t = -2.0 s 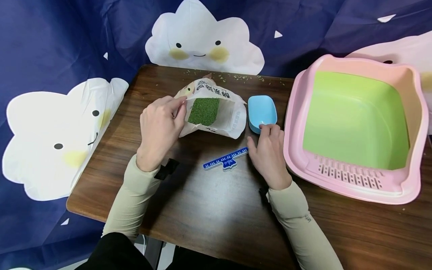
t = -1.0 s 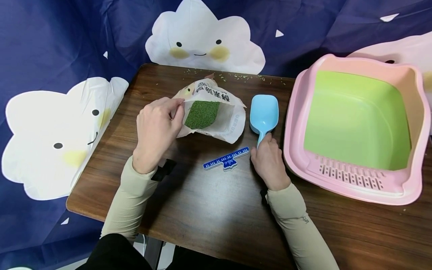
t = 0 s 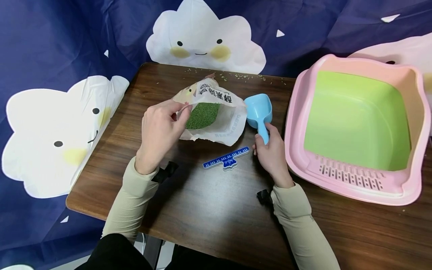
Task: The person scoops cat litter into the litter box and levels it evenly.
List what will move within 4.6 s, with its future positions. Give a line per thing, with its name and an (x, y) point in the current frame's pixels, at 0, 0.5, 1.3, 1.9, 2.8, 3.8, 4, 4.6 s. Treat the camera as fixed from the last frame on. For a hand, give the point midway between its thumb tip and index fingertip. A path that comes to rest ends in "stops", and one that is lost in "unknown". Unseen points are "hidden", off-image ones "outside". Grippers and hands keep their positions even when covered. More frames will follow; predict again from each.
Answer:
light blue plastic scoop: (260, 116) (267, 105) (287, 107) (266, 125) (245, 132) (234, 129) (232, 129) (229, 129)
left hand: (194, 108) (198, 113) (206, 111) (207, 111) (208, 114) (211, 122) stops
right hand: (266, 128) (275, 123) (315, 134) (299, 144) (270, 145) (254, 137) (252, 136) (248, 135)

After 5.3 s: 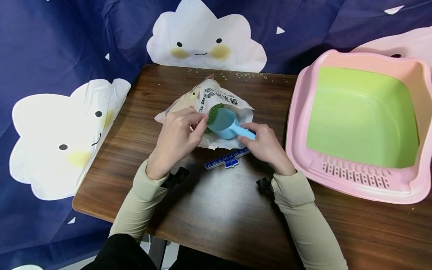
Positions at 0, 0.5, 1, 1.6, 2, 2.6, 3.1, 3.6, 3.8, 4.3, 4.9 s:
light blue plastic scoop: (227, 125) (224, 123) (223, 122) (221, 120) (219, 118) stops
left hand: (211, 123) (207, 123) (204, 120) (201, 122) (201, 121) (201, 121) (199, 118) (197, 118) (196, 117) (198, 117) (201, 114)
right hand: (245, 131) (240, 130) (246, 130) (244, 130) (239, 126) (236, 126) (240, 127) (241, 127) (241, 128) (242, 128) (245, 127)

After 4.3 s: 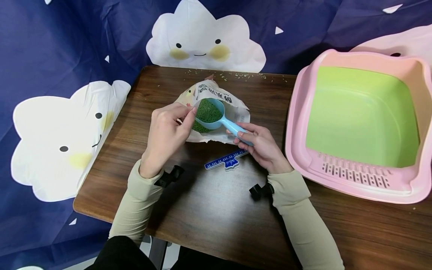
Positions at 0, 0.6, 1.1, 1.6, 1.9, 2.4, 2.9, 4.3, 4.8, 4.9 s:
light blue plastic scoop: (216, 117) (218, 117) (221, 117) (225, 119) (228, 120) (233, 122) (243, 121) (300, 107) (323, 97) (327, 96)
left hand: (197, 118) (199, 115) (198, 115) (199, 111) (200, 110) (198, 113) (198, 113) (202, 110) stops
right hand: (241, 128) (244, 127) (250, 129) (259, 130) (265, 130) (270, 131) (285, 132) (349, 128) (369, 123) (373, 122)

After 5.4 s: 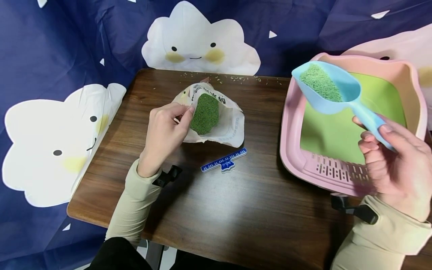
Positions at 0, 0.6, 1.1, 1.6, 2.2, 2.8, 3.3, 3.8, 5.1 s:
light blue plastic scoop: (336, 94) (353, 94) (354, 99) (350, 107) (348, 111) (347, 112) (348, 113) (349, 114) (360, 113)
right hand: (381, 122) (394, 121) (392, 123) (384, 127) (374, 127) (372, 128) (373, 128) (373, 129) (383, 128)

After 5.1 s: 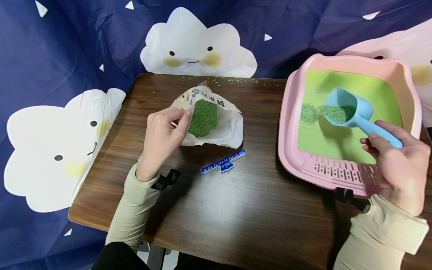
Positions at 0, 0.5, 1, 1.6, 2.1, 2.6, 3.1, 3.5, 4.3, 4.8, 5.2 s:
light blue plastic scoop: (354, 113) (358, 112) (363, 111) (365, 111) (368, 109) (375, 100) (355, 98) (326, 104) (265, 128) (246, 131) (237, 132)
right hand: (377, 127) (380, 126) (383, 127) (384, 128) (386, 127) (408, 125) (410, 124) (388, 125) (317, 133) (281, 132) (265, 135)

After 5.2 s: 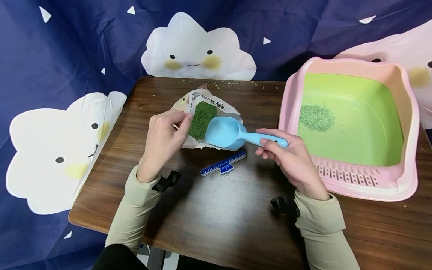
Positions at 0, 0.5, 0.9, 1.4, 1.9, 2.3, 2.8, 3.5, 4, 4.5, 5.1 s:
light blue plastic scoop: (236, 134) (235, 134) (231, 133) (226, 135) (220, 134) (215, 132) (211, 130) (208, 123) (208, 122) (212, 123) (213, 125)
right hand: (264, 136) (257, 139) (254, 135) (249, 133) (240, 132) (237, 136) (235, 132) (230, 130) (232, 129) stops

